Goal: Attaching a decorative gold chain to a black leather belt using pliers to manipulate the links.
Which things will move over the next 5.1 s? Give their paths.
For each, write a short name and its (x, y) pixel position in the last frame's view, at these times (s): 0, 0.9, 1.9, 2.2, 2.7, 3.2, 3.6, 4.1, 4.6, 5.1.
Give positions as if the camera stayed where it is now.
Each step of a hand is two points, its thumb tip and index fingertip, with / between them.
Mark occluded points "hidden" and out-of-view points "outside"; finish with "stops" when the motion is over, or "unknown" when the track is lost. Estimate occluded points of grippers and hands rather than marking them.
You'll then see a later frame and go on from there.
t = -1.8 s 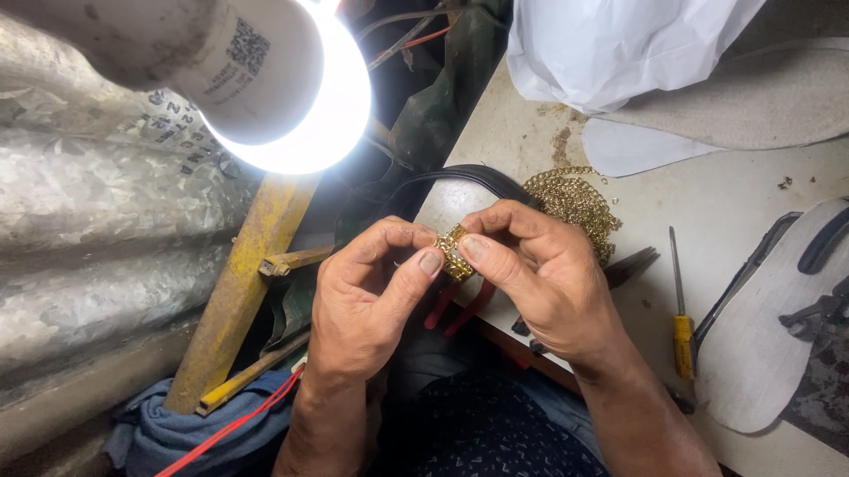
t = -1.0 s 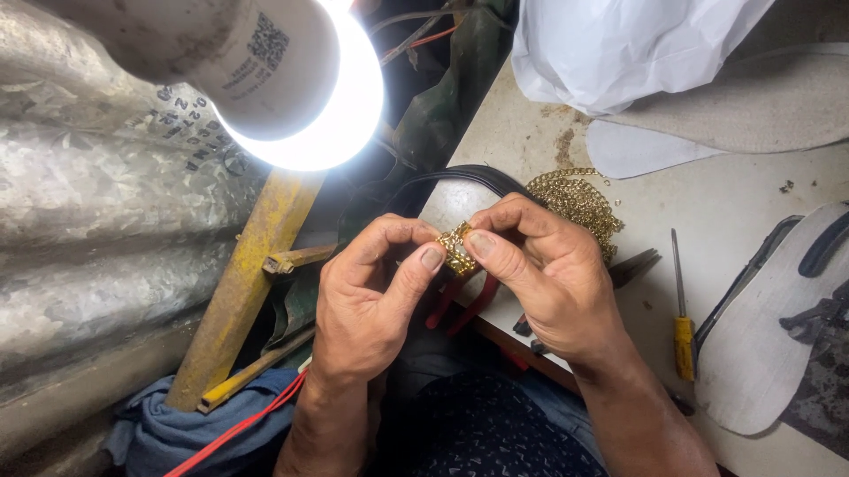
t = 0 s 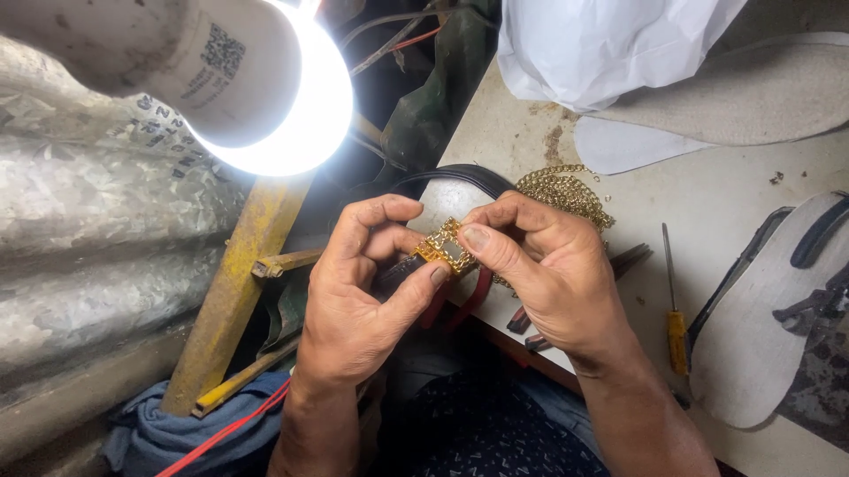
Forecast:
black leather belt with gold chain ornament: (447, 248) (469, 231) (450, 404) (435, 375) (457, 293) (475, 190) (466, 176) (465, 189) (454, 201) (455, 208)
left hand: (444, 269)/(415, 210) (447, 273)/(431, 220) (433, 445)/(436, 389) (399, 374)/(417, 357) (425, 287)/(444, 269) (459, 197)/(465, 172) (448, 191)/(448, 170) (447, 208)/(445, 193) (440, 217)/(437, 204) (443, 222)/(440, 213)
right hand: (468, 232)/(463, 237) (491, 214)/(487, 222) (435, 381)/(448, 349) (479, 349)/(445, 325) (519, 271)/(478, 269) (502, 156)/(486, 171) (498, 147)/(481, 166) (497, 167)/(490, 183) (484, 185)/(461, 189) (483, 199)/(470, 199)

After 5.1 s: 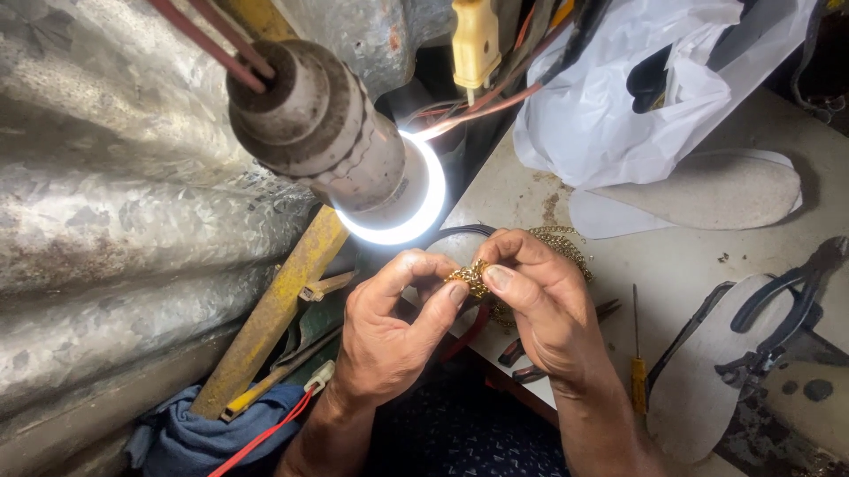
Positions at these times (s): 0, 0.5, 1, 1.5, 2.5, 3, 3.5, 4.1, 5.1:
right hand: (494, 274)/(483, 272) (492, 269)/(481, 267) (487, 271)/(477, 272) (491, 270)/(481, 274) (495, 272)/(495, 265) (483, 283)/(481, 242) (476, 284)/(495, 242) (481, 277)/(488, 252) (487, 271)/(489, 249)

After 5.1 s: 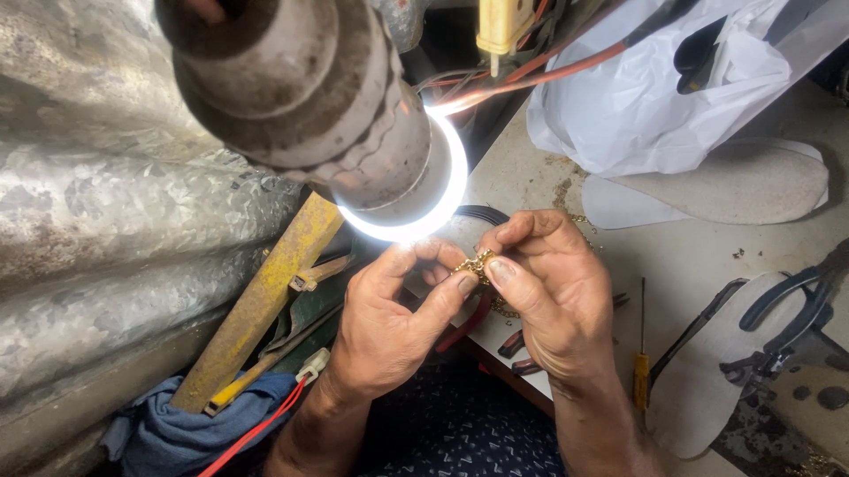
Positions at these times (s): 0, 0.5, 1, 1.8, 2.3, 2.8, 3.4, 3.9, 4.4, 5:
left hand: (469, 280)/(460, 263) (460, 279)/(453, 265) (468, 280)/(463, 262) (459, 271)/(463, 271) (457, 275)/(454, 257) (469, 282)/(459, 263) (452, 274)/(451, 266) (454, 275)/(452, 258) (449, 264)/(455, 252) (454, 270)/(453, 259)
right hand: (499, 265)/(502, 240) (486, 264)/(471, 258) (496, 274)/(484, 271) (492, 263)/(477, 271) (482, 267)/(468, 262) (478, 269)/(477, 272) (475, 267)/(471, 261) (479, 271)/(473, 266) (488, 265)/(478, 261) (484, 255)/(476, 242)

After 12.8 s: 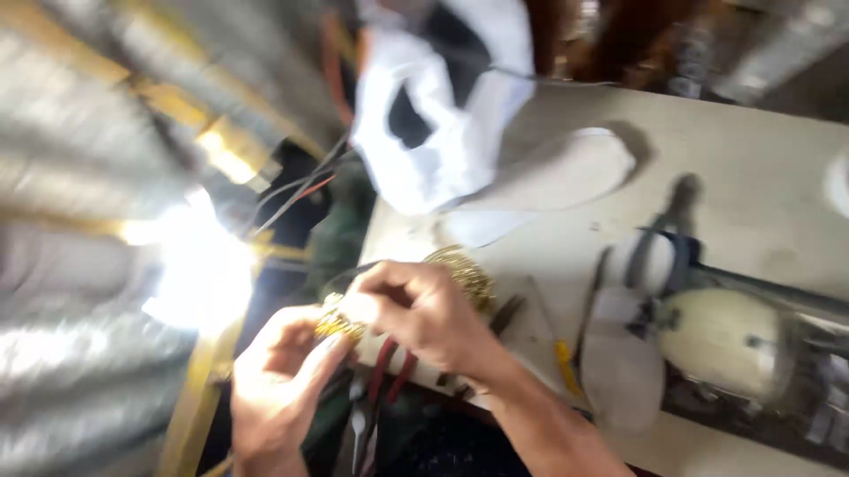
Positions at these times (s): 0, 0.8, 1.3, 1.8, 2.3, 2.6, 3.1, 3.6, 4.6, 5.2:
black leather belt with gold chain ornament: (338, 321) (293, 312) (300, 318) (309, 315) (307, 317) (309, 318) (313, 316) (309, 314) (317, 318) (311, 321)
left hand: (347, 341)/(331, 320) (291, 328)/(287, 315) (295, 331)/(291, 324) (309, 330)/(302, 321) (302, 331)/(298, 322) (308, 334)/(297, 324) (312, 332)/(307, 321) (303, 329)/(298, 317) (316, 336)/(310, 319) (314, 330)/(318, 330)
right hand: (352, 301)/(351, 302) (308, 295)/(313, 303) (320, 305)/(324, 306) (329, 302)/(330, 304) (326, 309)/(330, 311) (326, 309)/(330, 310) (329, 303)/(328, 303) (327, 304)/(328, 303) (334, 301)/(334, 304) (327, 305)/(332, 310)

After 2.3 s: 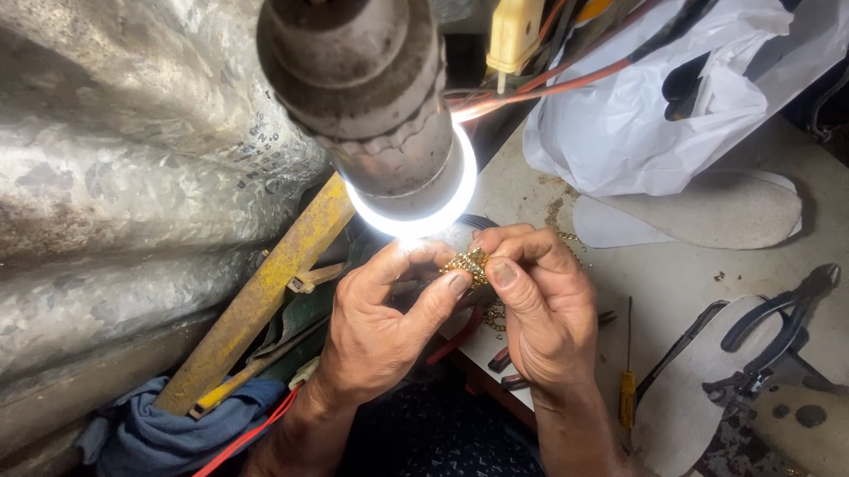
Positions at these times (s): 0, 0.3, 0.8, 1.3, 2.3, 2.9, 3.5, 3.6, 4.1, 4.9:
left hand: (460, 281)/(453, 265) (459, 283)/(447, 265) (466, 283)/(460, 266) (461, 278)/(456, 260) (472, 291)/(468, 266) (477, 286)/(476, 286) (482, 297)/(475, 302) (480, 295)/(477, 303) (471, 293)/(478, 300) (465, 283)/(458, 278)
right hand: (499, 266)/(500, 268) (495, 264)/(496, 266) (501, 257)/(496, 256) (502, 259)/(501, 258) (507, 258)/(506, 261) (502, 261)/(506, 270) (500, 260)/(501, 269) (500, 260)/(502, 271) (502, 258)/(501, 265) (502, 248)/(494, 249)

